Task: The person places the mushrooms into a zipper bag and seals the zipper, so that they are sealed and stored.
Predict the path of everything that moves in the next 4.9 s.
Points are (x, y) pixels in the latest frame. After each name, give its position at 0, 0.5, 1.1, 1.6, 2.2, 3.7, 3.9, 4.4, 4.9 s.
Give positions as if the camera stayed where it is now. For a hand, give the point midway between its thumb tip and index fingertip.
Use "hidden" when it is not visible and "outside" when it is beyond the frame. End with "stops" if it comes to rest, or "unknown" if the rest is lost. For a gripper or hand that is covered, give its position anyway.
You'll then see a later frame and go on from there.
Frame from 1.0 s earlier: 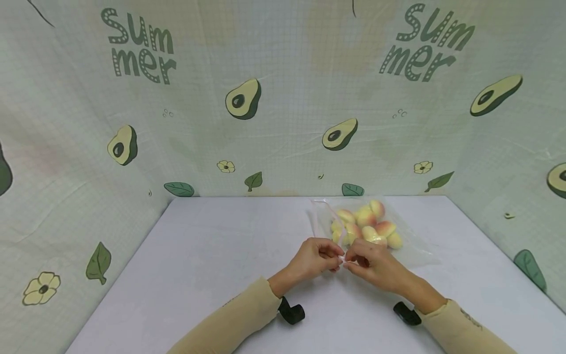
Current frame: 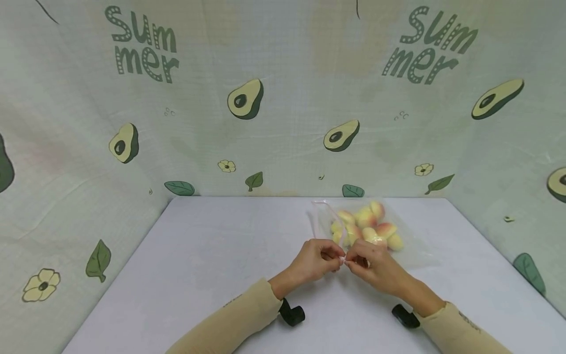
left hand: (346, 264) (347, 264) (345, 262) (343, 257) (337, 255) (333, 247) (331, 246) (330, 241) (325, 235)

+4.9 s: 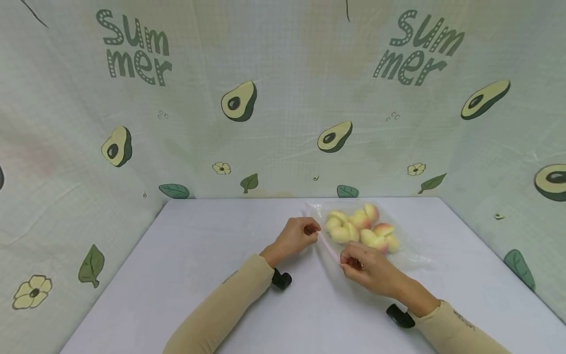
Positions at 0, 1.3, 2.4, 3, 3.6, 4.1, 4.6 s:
left hand: (319, 236) (313, 226) (311, 220) (308, 217) (305, 214) stops

